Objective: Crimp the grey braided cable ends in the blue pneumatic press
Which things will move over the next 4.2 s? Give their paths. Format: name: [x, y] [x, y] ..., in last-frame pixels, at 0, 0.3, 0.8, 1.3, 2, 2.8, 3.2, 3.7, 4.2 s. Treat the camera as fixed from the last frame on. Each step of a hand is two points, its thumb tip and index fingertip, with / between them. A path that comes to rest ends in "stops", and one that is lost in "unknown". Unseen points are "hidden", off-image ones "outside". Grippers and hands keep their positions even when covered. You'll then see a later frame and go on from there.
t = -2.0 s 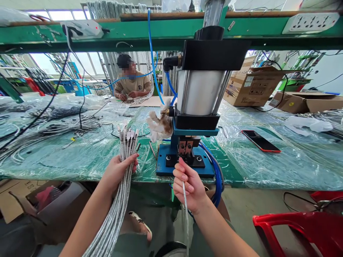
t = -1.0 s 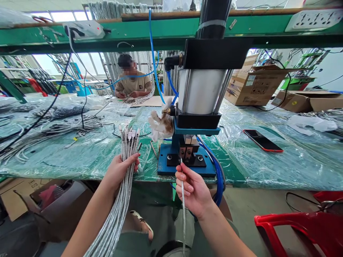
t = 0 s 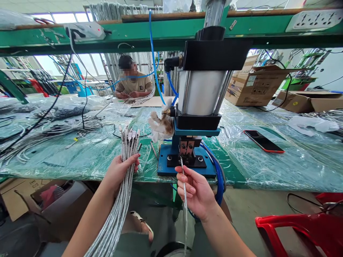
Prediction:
grey braided cable: [186, 207] [188, 206] [188, 208] [186, 209] [189, 209] [189, 208] [189, 208] [192, 208] [171, 231]
right hand: [183, 168]/[176, 168] [184, 170]/[178, 175] [183, 172]/[179, 181] [183, 164]/[180, 168] [182, 164]/[180, 170] [182, 164]/[179, 170] [182, 164]/[179, 170] [182, 178]/[177, 188] [163, 217]/[164, 235]

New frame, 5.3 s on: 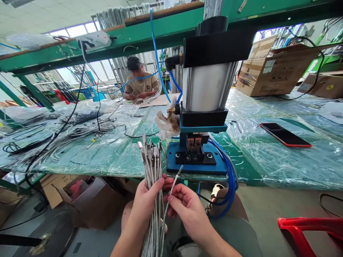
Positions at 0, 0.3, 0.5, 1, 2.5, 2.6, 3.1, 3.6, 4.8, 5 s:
bundle of grey braided cables: [155, 196] [147, 195] [140, 195] [139, 187] [141, 194] stops
grey braided cable: [167, 207] [188, 209] [210, 208] [188, 205] [180, 211] [179, 211] [179, 211] [185, 211] [181, 208] [182, 208]
left hand: [163, 177]/[164, 176] [155, 171]/[155, 169] [148, 169]/[147, 167] [150, 156]/[148, 157] [152, 155]/[150, 163] stops
right hand: [167, 193]/[170, 198] [198, 189]/[192, 188] [211, 186]/[205, 187] [190, 172]/[184, 184] [192, 162]/[189, 170] [192, 162]/[189, 170] [191, 162]/[188, 169] [191, 169]/[184, 174] [189, 159]/[188, 168] [189, 160]/[189, 170]

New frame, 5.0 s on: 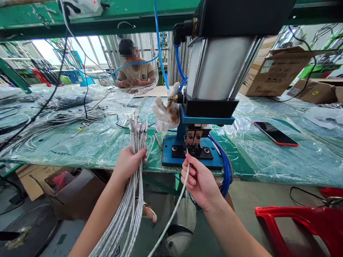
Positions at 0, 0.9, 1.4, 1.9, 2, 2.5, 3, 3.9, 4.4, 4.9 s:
bundle of grey braided cables: [133, 187] [134, 186] [133, 186] [131, 188] [130, 190] [127, 191] [129, 190] [131, 189] [131, 187] [131, 186]
grey braided cable: [178, 203] [178, 203] [178, 202] [178, 218] [172, 229] hidden hidden hidden hidden hidden
grey braided cable: hidden hidden hidden hidden hidden hidden [165, 194] [185, 204] [197, 203] [196, 203]
left hand: [147, 148]/[145, 156] [147, 148]/[146, 153] [147, 148]/[145, 153] [146, 148]/[144, 154] [146, 148]/[144, 154] [141, 143]/[145, 149] [146, 148]/[142, 158] stops
right hand: [187, 154]/[187, 165] [188, 155]/[187, 165] [188, 155]/[186, 165] [171, 205]/[175, 221] [168, 222]/[177, 236] [136, 181]/[139, 182] [159, 168]/[150, 175] [183, 187]/[174, 199] [191, 171]/[187, 192] [191, 169]/[185, 189]

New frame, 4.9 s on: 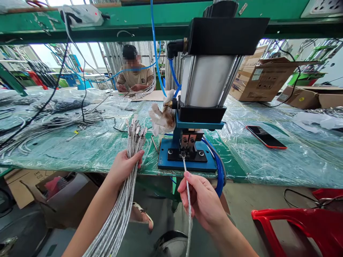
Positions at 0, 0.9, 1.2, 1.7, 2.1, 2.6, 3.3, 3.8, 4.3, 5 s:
right hand: [185, 171]/[179, 191] [185, 170]/[180, 188] [186, 165]/[182, 179] [184, 163]/[179, 178] [183, 164]/[179, 178] [183, 164]/[179, 175] [185, 169]/[179, 180] [188, 182]/[186, 196] [184, 171]/[182, 188] [183, 162]/[183, 176]

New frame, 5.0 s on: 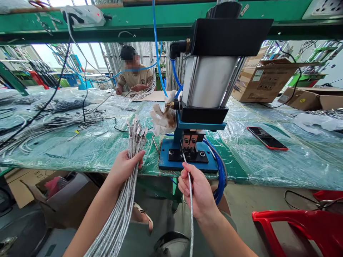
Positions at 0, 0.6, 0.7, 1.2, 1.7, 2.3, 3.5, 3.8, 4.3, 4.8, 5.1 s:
bundle of grey braided cables: [129, 190] [129, 190] [129, 190] [129, 189] [126, 195] [122, 194] [126, 185] stops
grey braided cable: hidden hidden hidden hidden hidden hidden [184, 196] [182, 199] [191, 199] stops
right hand: [184, 162]/[185, 177] [185, 164]/[185, 178] [185, 164]/[185, 178] [185, 165]/[185, 181] [165, 225]/[177, 243] [130, 180]/[135, 179] [184, 185]/[173, 184] [187, 179]/[180, 181] [186, 160]/[183, 171] [185, 155]/[182, 162] [186, 155]/[181, 159]

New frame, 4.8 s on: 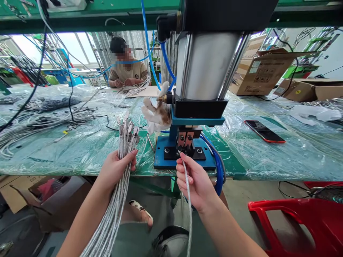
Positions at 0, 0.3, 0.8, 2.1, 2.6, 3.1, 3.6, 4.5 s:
bundle of grey braided cables: [121, 188] [120, 188] [120, 188] [120, 188] [120, 188] [120, 188] [120, 188] [118, 195]
grey braided cable: [190, 203] [188, 204] [187, 204] [179, 201] [175, 201] [179, 202] [180, 201] [160, 238]
right hand: [181, 153]/[178, 161] [182, 153]/[177, 158] [181, 157]/[178, 159] [180, 165]/[172, 171] [181, 157]/[175, 159] [181, 157]/[178, 161] [182, 156]/[178, 161] [153, 222]/[163, 236]

